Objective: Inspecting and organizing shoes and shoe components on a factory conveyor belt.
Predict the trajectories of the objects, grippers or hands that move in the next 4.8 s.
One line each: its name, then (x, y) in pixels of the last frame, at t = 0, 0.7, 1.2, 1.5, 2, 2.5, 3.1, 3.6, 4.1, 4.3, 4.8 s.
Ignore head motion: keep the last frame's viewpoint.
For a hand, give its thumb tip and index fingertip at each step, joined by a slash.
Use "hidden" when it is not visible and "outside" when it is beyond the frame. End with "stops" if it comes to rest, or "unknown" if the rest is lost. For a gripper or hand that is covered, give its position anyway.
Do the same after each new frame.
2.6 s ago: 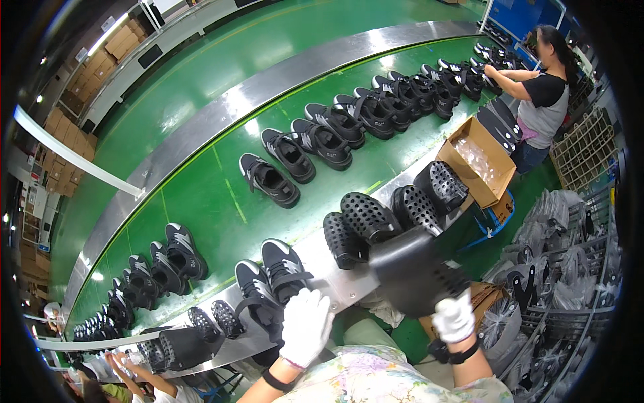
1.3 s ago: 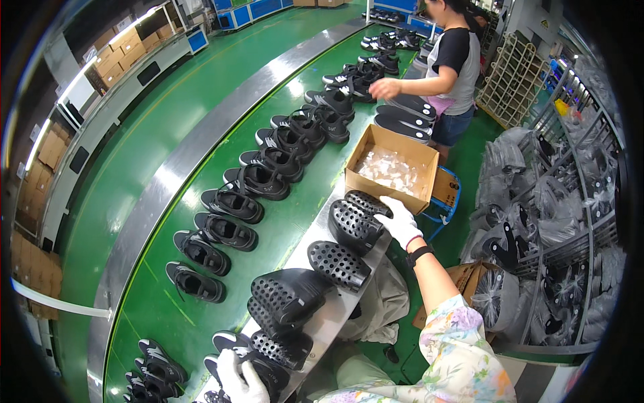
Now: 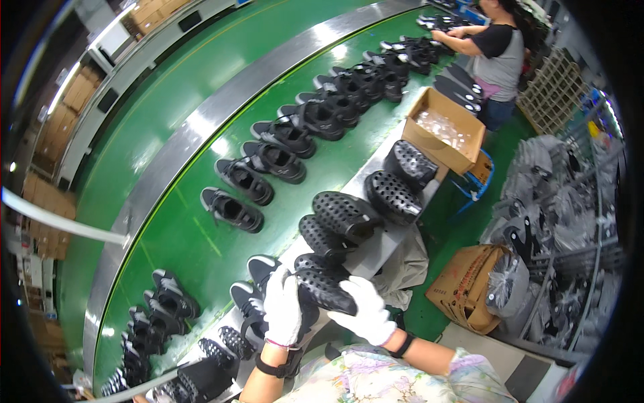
tall stack of black perforated shoe inserts: (411, 165) (411, 165) (432, 181) (436, 183) (442, 247) (233, 344) (215, 343) (232, 330) (229, 355) (225, 356) (222, 361)
thin stack of black perforated shoe inserts: (235, 343) (235, 343) (235, 343) (235, 343) (235, 343) (233, 339) (220, 346) (233, 371) hidden hidden hidden
left hand: (291, 282)/(285, 269) (369, 285)/(366, 269) (387, 268)/(383, 255) (389, 274)/(385, 256) (358, 332)/(349, 310) (247, 354)/(236, 341) (241, 355)/(225, 346) (240, 385)/(226, 377) outside/(177, 390) (202, 402)/(180, 390) outside/(184, 391)
right hand: (335, 312)/(348, 282) (419, 189)/(443, 169) (430, 199)/(448, 180) (438, 203)/(451, 193) (486, 257)/(458, 243) (264, 349)/(254, 330) (225, 354)/(221, 329) (235, 346)/(240, 319) (235, 380)/(237, 352) (236, 382)/(235, 357) (236, 383)/(236, 362)

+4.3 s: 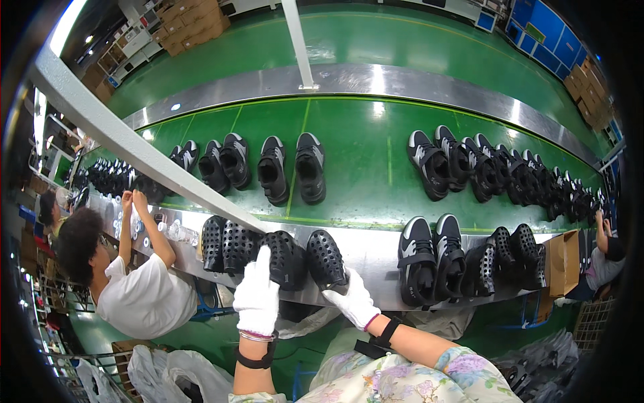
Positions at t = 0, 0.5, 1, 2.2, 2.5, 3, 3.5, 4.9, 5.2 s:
short stack of black perforated shoe inserts: (503, 251) (503, 251) (503, 251) (503, 251) (503, 251) (505, 262) (522, 279) (532, 263) (532, 263)
stack of black perforated shoe inserts: (525, 247) (525, 247) (525, 247) (551, 257) stops
stack of black perforated shoe inserts: (537, 266) (537, 266) (537, 266) (556, 249) (562, 251) stops
left hand: (271, 282)/(262, 250) (271, 295)/(258, 254) (389, 277)/(388, 258) (555, 257)/(544, 240) (545, 260)/(536, 251) (507, 246)/(504, 217) (526, 283)/(505, 264) (513, 311)/(508, 306) (412, 343)/(404, 344)
right hand: (326, 293)/(345, 269) (330, 294)/(343, 274) (511, 288)/(520, 279) (552, 265)/(562, 258) (546, 276)/(568, 262) (542, 274)/(560, 266) (541, 272)/(559, 268) (551, 279)/(560, 272) (506, 284)/(509, 276)

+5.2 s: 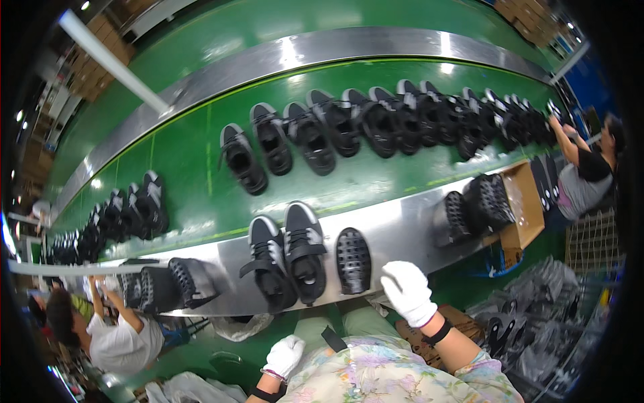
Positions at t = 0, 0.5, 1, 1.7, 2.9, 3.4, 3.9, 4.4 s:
blue stool with wooden seat: hidden (290, 392) (287, 393) (285, 354) hidden hidden hidden hidden
left hand: (303, 343)/(300, 343) (336, 400)/(330, 399) (307, 394)/(302, 389) (304, 349)/(300, 345) (277, 328)/(271, 318) (271, 331)/(264, 321) (268, 333)/(261, 323) (258, 346)/(256, 335)
right hand: (387, 277)/(387, 267) (405, 217)/(403, 208) (396, 218)/(396, 206) (390, 228)/(393, 214) (387, 245)/(392, 231) (384, 243)/(387, 239) (378, 246)/(380, 245) (389, 291)/(393, 284)

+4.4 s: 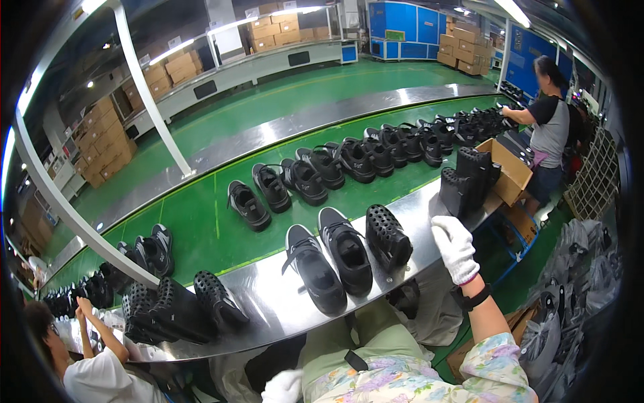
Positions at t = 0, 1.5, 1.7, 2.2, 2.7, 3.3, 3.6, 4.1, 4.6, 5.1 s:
stack of black perforated shoe inserts: (387, 238) (430, 194) (433, 193) (433, 193) (433, 193) (433, 193) (433, 199) (432, 201) (432, 200) (437, 201)
black and grey sneaker: (249, 206) (249, 206) (249, 206) (240, 197) (244, 200) (277, 232) (294, 254) stops
black and grey sneaker: (272, 187) (272, 187) (272, 187) (267, 182) (266, 184) (310, 214) (339, 233) stops
left hand: (306, 386)/(301, 375) (338, 215)/(331, 210) (287, 199)/(273, 192) (276, 204)/(261, 192) (273, 209)/(266, 207) (305, 256)/(298, 248) (316, 294)/(313, 273) (320, 295)/(309, 281) (324, 301)/(314, 284) (314, 292)/(306, 276)
right hand: (436, 231)/(435, 222) (431, 203)/(434, 183) (374, 186)/(372, 173) (316, 199)/(308, 178) (318, 185)/(324, 179) (388, 128)/(386, 124) (454, 193)/(444, 185) (438, 201)/(442, 199) (447, 204)/(441, 200) (464, 199)/(455, 193)

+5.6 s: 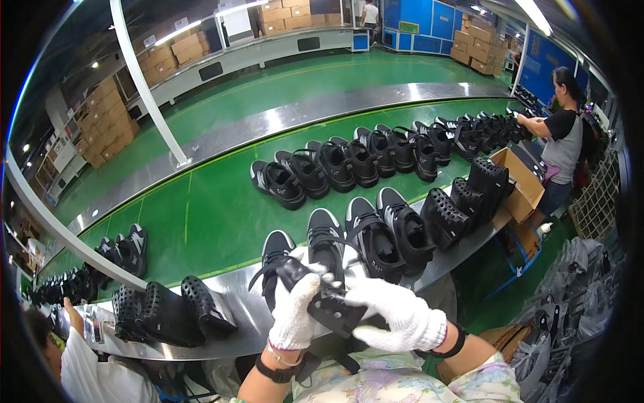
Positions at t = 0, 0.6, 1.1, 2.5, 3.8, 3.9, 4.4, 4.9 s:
black and grey sneaker: (277, 262) (277, 262) (277, 262) (277, 262) (277, 262) (277, 262) (276, 271) (288, 294)
black and grey sneaker: (325, 242) (326, 246) (335, 289) (320, 297) (312, 264) stops
single black perforated shoe insert: (322, 299) (386, 280) (352, 288) hidden hidden hidden hidden hidden
single black perforated shoe insert: hidden hidden hidden hidden (191, 341) (202, 339) (333, 305) (298, 304)
left hand: (316, 281)/(307, 254) (326, 255)/(327, 250) (334, 272)/(329, 266) (309, 309)/(307, 298) (185, 343)/(178, 327) (191, 340)/(191, 325) (265, 280)/(258, 267) (289, 299)/(286, 288)
right hand: (352, 330)/(347, 300) (392, 296)/(397, 273) (364, 300)/(369, 277) (341, 307)/(342, 306) (231, 359)/(219, 339) (241, 375)/(225, 342) (342, 317)/(343, 285) (295, 320)/(313, 299)

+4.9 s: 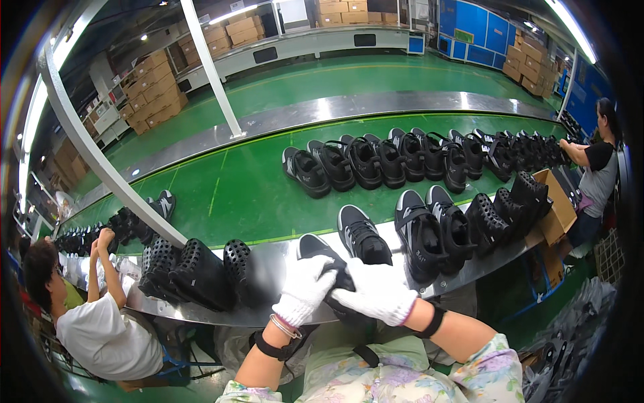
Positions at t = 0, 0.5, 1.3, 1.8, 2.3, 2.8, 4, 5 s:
black and grey sneaker: (328, 272) (324, 274) (319, 264) (322, 269) (325, 273) (330, 256) (232, 204) (232, 204)
black and grey sneaker: (363, 238) (363, 238) (363, 238) (363, 238) (363, 238) (361, 237) (253, 188) (253, 188)
black and grey sneaker: (306, 171) (306, 171) (306, 171) (306, 171) (306, 171) (306, 171) (282, 173) (311, 248)
black and grey sneaker: (332, 164) (332, 164) (332, 164) (332, 164) (332, 164) (332, 164) (303, 157) (344, 245)
left hand: (333, 274)/(332, 263) (325, 263)/(326, 265) (328, 285)/(327, 274) (316, 296)/(311, 279) (316, 309)/(311, 290) (326, 283)/(318, 268) (324, 301)/(320, 291) (315, 289)/(318, 274)
right hand: (337, 294)/(356, 277) (326, 284)/(340, 267) (326, 282)/(338, 255) (336, 264)/(332, 257) (341, 270)/(336, 258) (356, 302)/(358, 281) (295, 189)/(298, 172) (499, 229)/(500, 216)

